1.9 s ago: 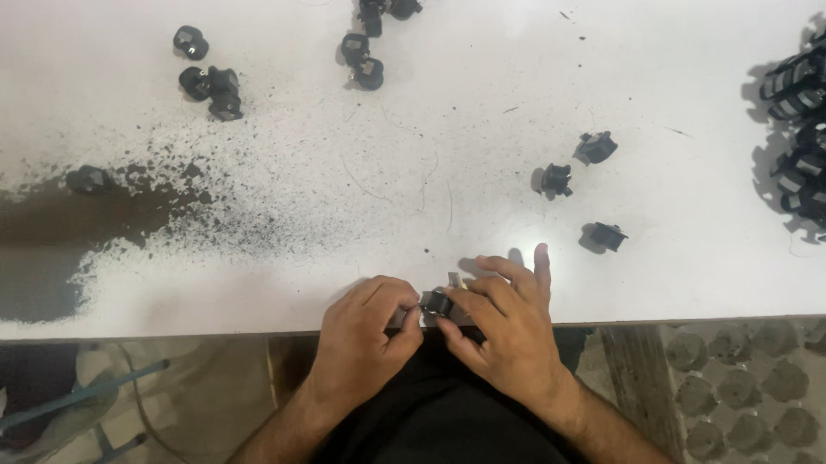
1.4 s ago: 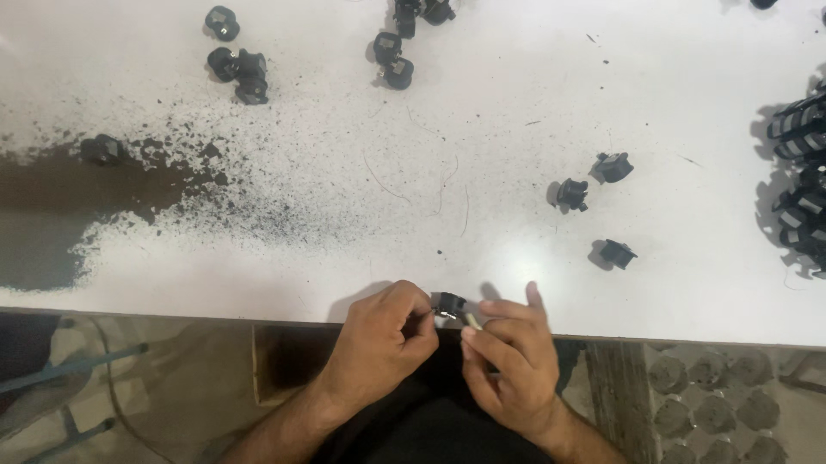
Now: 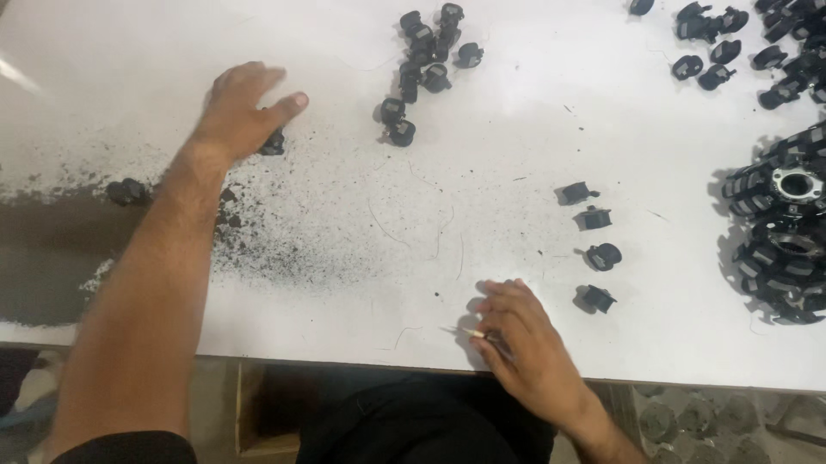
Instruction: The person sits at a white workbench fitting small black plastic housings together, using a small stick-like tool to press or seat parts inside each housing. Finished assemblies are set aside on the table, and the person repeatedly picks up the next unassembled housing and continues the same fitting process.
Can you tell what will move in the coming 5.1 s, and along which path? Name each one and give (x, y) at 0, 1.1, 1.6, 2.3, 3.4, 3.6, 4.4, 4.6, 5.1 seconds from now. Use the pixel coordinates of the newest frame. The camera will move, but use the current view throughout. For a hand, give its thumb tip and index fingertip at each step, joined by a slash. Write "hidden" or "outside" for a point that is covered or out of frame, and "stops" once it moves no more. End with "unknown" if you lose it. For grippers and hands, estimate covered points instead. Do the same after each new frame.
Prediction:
small blade tool with pale handle: (475, 334) (532, 312) (523, 320) (467, 325) (459, 372) (458, 375) (458, 378) (457, 379) (441, 382)
black plastic housing: (271, 143) (271, 143) (370, 280) (450, 343) (450, 338) (451, 340) (451, 342) (451, 341) (444, 342)
black plastic housing: hidden (282, 131) (445, 238) stops
left hand: (302, 108)/(279, 75) (311, 157)/(309, 137) (354, 312)/(389, 281) (428, 368)/(442, 336) (433, 363)/(435, 354) (437, 364)/(439, 359) (439, 365)/(438, 360) (438, 361)/(435, 353) (425, 361)/(425, 355)
right hand: (477, 339)/(481, 321) (532, 321)/(536, 314) (520, 329)/(527, 321) (447, 364)/(458, 335) (452, 375)/(464, 370) (451, 376)/(461, 371) (449, 376)/(458, 374) (449, 377)/(459, 376) (443, 387)/(453, 391)

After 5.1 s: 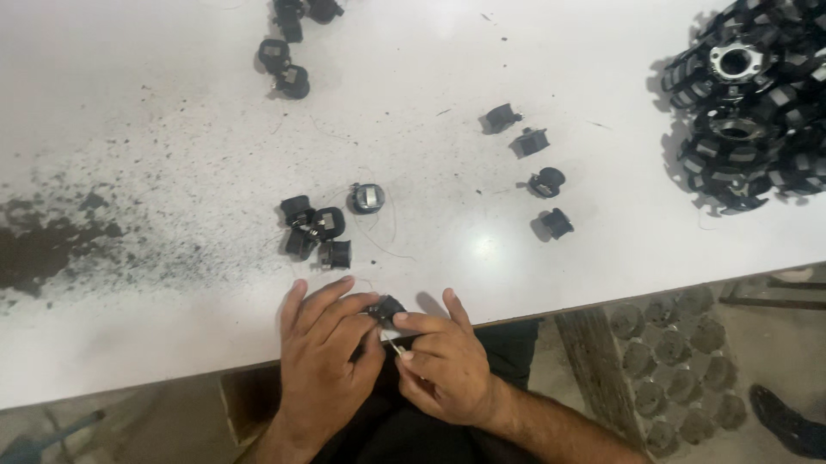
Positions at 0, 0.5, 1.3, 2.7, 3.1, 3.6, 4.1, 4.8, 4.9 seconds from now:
small blade tool with pale handle: (398, 348) (410, 335) (402, 280) (407, 286) (419, 343) (424, 343) (473, 265) (411, 268) (411, 267)
black plastic housing: (386, 311) (391, 307) (386, 311) (387, 316) (396, 315) (401, 317) (519, 190) stops
black plastic housing: (336, 255) (336, 255) (336, 255) (336, 255) (336, 255) (336, 255) (336, 255) (391, 300) (389, 299)
left hand: (375, 331)/(374, 326) (377, 330)/(379, 324) (370, 326)/(368, 313) (369, 330)/(362, 320) (384, 331)/(372, 330) (389, 334)/(375, 332) (362, 282)/(316, 258) (386, 309)/(362, 303) (383, 333)/(373, 286)
right hand: (402, 352)/(410, 355) (408, 337)/(410, 337) (392, 328)/(394, 294) (399, 333)/(401, 299) (415, 346)/(421, 338) (417, 342)/(421, 337) (475, 279)/(480, 273) (405, 317)/(406, 283) (406, 318)/(405, 285)

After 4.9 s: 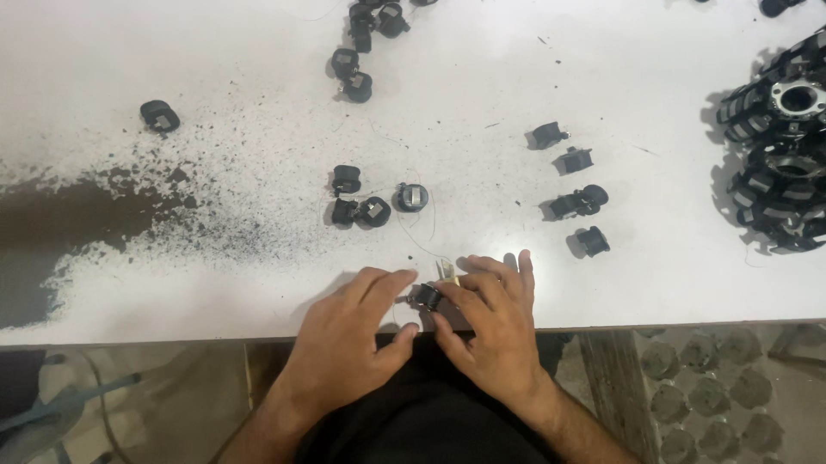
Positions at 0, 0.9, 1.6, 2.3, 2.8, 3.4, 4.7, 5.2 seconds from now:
small blade tool with pale handle: (448, 271) (455, 279) (465, 323) (447, 336) (444, 334) (442, 342) (448, 280) (443, 283)
left hand: (416, 328)/(412, 282) (423, 327)/(440, 300) (431, 328)/(422, 307) (411, 328)/(409, 315) (425, 329)/(426, 320) (416, 326)/(415, 316) (409, 321)/(407, 311) (399, 327)/(394, 315)
right hand: (438, 319)/(441, 287) (438, 320)/(449, 293) (459, 326)/(471, 315) (438, 335)/(447, 329) (438, 338)/(444, 331) (439, 346)/(446, 348) (428, 326)/(438, 295) (432, 334)/(436, 301)

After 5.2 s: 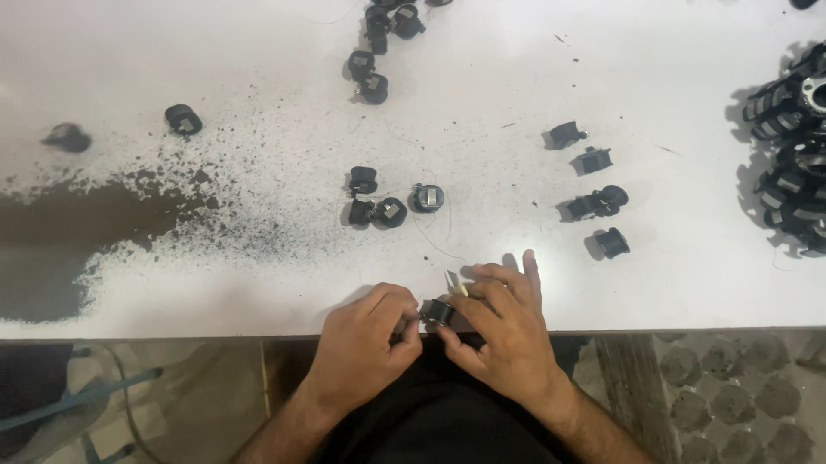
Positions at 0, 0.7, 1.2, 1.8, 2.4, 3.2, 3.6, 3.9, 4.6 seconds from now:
small blade tool with pale handle: (458, 284) (460, 334) (522, 271) (477, 273) (474, 291) (482, 337) (463, 348) stops
black plastic housing: (438, 312) (451, 314) (570, 218) stops
black plastic housing: (429, 197) (429, 197) (432, 196) (445, 304) (451, 311) stops
left hand: (414, 327)/(409, 315) (436, 331)/(426, 326) (438, 213)/(437, 170) (450, 323)/(440, 291) (431, 336)/(437, 316) (443, 333)/(444, 322) (433, 338)/(433, 326) (433, 340)/(435, 332) (433, 331)/(430, 326)
right hand: (446, 334)/(450, 301) (457, 346)/(462, 341) (526, 288)/(532, 277) (450, 327)/(459, 282) (447, 328)/(467, 306) (478, 338)/(495, 330) (457, 351)/(467, 347) (457, 345)/(465, 342) (455, 353)/(464, 356)

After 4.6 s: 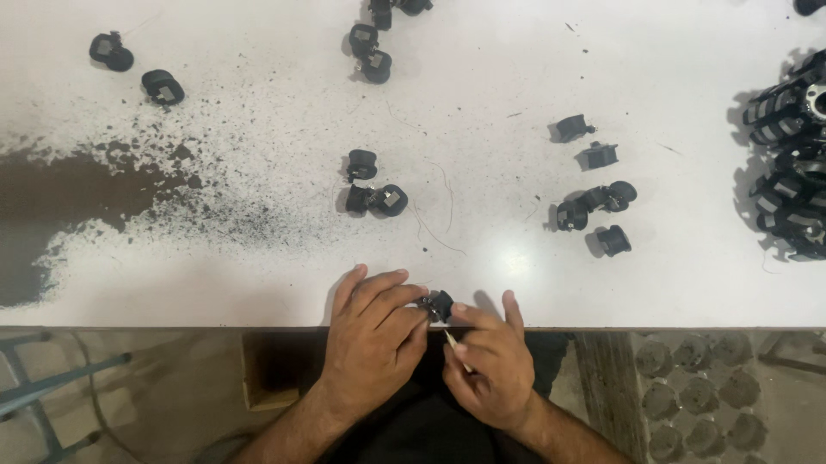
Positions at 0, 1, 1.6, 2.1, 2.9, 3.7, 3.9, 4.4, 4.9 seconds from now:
small blade tool with pale handle: (454, 344) (482, 303) (453, 284) (456, 286) (451, 325) (487, 265) (469, 271) (471, 284) (484, 310)
black plastic housing: (439, 305) (441, 300) (434, 305) (434, 307) (445, 305) (554, 220) stops
black plastic housing: (391, 200) (391, 200) (391, 200) (391, 200) (391, 200) (441, 282) (452, 299) (447, 304) (445, 301)
left hand: (425, 324)/(423, 318) (418, 323)/(412, 295) (420, 323)/(418, 311) (408, 317)/(404, 309) (428, 325)/(418, 320) (436, 300)/(442, 279) (435, 327)/(443, 304) (427, 332)/(434, 308) (435, 329)/(428, 311)
right hand: (447, 347)/(457, 350) (471, 323)/(468, 309) (436, 330)/(444, 298) (436, 329)/(447, 298) (449, 334)/(456, 330) (481, 305)/(477, 279) (451, 320)/(460, 282) (443, 323)/(462, 298) (464, 330)/(474, 316)

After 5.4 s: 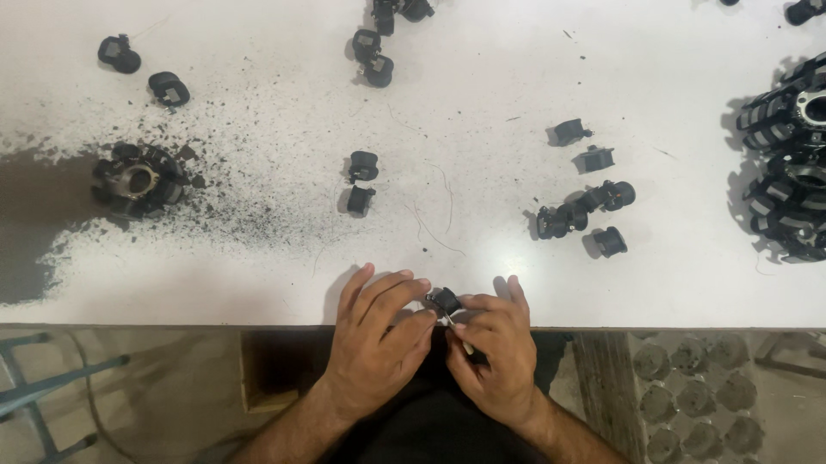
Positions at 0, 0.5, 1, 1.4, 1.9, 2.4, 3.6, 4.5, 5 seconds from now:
small blade tool with pale handle: (457, 333) (455, 338) (449, 334) (452, 332) (456, 278) (455, 284) (451, 340) (506, 276) (468, 266)
black plastic housing: (444, 302) (441, 305) (441, 304) (442, 299) (440, 297) (437, 304) (444, 308) (532, 224) (532, 224)
black plastic housing: (359, 200) (359, 200) (359, 200) (359, 200) (359, 200) (359, 200) (359, 200) (359, 199) (442, 289)
left hand: (431, 325)/(430, 316) (428, 322)/(426, 317) (426, 322)/(425, 321) (422, 319)/(422, 312) (422, 316)/(419, 307) (432, 329)/(425, 320) (423, 323)/(414, 322) (369, 213)/(352, 180) (424, 303)/(421, 276)
right hand: (452, 334)/(460, 331) (449, 339)/(456, 338) (448, 340)/(454, 341) (450, 335)/(454, 334) (444, 314)/(453, 284) (438, 325)/(449, 296) (446, 343)/(458, 335) (508, 294)/(512, 286) (442, 310)/(454, 280)

